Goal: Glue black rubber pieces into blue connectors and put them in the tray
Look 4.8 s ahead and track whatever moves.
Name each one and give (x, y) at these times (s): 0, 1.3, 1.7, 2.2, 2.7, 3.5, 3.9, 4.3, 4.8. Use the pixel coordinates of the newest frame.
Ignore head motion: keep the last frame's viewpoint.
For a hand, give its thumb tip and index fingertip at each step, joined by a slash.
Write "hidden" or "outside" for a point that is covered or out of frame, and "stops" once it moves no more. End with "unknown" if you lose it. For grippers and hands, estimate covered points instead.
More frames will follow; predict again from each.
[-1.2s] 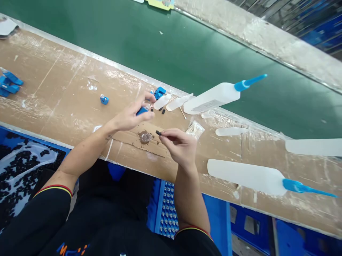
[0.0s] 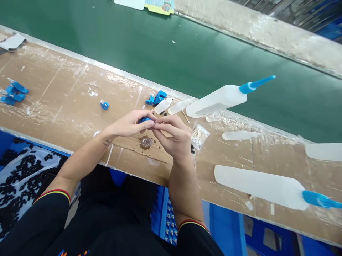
blue connector: (145, 120) (180, 233) (225, 215) hidden hidden hidden hidden hidden hidden
blue connector: (105, 105) (105, 105) (105, 105) (105, 105) (105, 105) (101, 104) (148, 115) (146, 133) (136, 105)
small black rubber piece: hidden hidden hidden hidden hidden (193, 148) (177, 133) (162, 140) (156, 142)
left hand: (158, 120)/(156, 125) (177, 235)/(170, 231) (174, 226)/(198, 226) (155, 220)/(170, 215) unknown
right hand: (154, 127)/(150, 128) (193, 242)/(176, 227) (226, 217)/(221, 214) unknown

